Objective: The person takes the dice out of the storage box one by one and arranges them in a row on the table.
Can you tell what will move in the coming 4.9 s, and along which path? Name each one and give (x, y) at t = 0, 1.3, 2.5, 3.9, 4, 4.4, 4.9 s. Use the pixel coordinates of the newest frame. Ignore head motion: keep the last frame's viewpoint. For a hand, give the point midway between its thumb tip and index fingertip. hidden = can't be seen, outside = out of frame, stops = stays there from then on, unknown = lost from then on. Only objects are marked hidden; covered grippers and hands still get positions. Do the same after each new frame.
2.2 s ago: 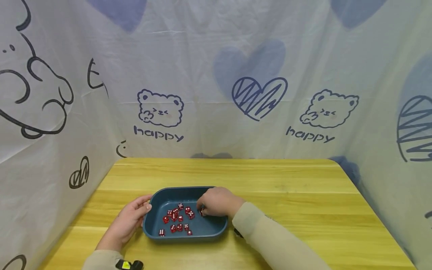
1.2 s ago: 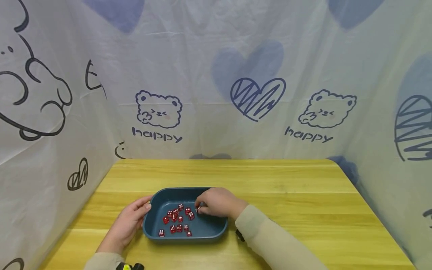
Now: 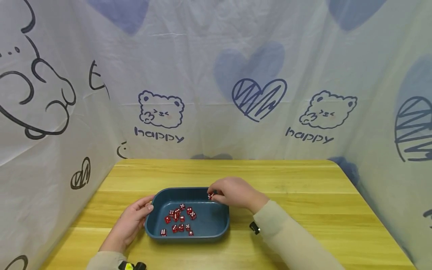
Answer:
red die with white pips: (211, 197) (246, 197) (251, 204) (246, 205) (244, 205) (241, 206) (242, 209)
right hand: (209, 194) (242, 195) (246, 202) (241, 204) (240, 204) (238, 204) (236, 198)

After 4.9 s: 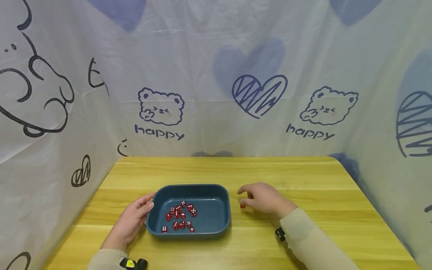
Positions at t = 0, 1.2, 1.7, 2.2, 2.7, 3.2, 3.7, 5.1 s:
right hand: (236, 195) (227, 191) (223, 192) (217, 192) (211, 193) (202, 198) (195, 203) (193, 209)

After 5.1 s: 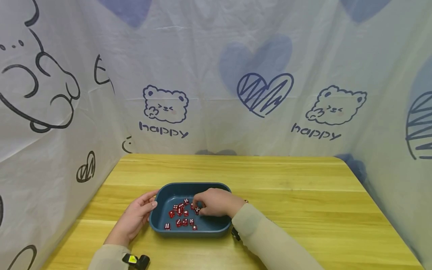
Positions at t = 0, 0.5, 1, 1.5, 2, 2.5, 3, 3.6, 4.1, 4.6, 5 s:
red die with white pips: (197, 211) (198, 213) (196, 208) (197, 204) (204, 200) (211, 198) (222, 193) (236, 192) (243, 193) (249, 198) (251, 199)
right hand: (196, 207) (196, 209) (193, 206) (195, 202) (202, 198) (210, 196) (220, 191) (232, 190) (239, 191) (244, 194) (246, 197)

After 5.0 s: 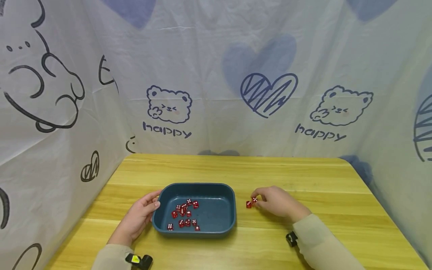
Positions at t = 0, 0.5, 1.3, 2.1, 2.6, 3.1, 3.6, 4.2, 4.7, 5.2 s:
right hand: (249, 198) (250, 199) (249, 201) (246, 197) (241, 194) (236, 193) (229, 194) (217, 202) (207, 210) (200, 219)

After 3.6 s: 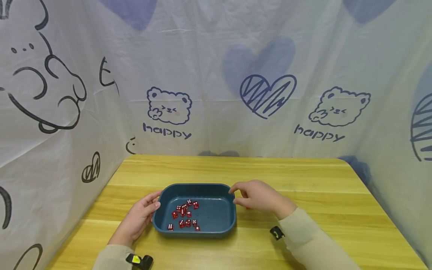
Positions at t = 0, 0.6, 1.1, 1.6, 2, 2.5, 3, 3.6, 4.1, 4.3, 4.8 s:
red die with white pips: (197, 228) (197, 228) (197, 228) (197, 228) (197, 228) (198, 228) (198, 227) (199, 222) (206, 213) (210, 207) (223, 199)
right hand: (229, 195) (216, 202) (207, 210) (200, 219) (197, 223) (197, 226) (197, 224) (197, 219) (203, 210) (207, 205) (219, 198)

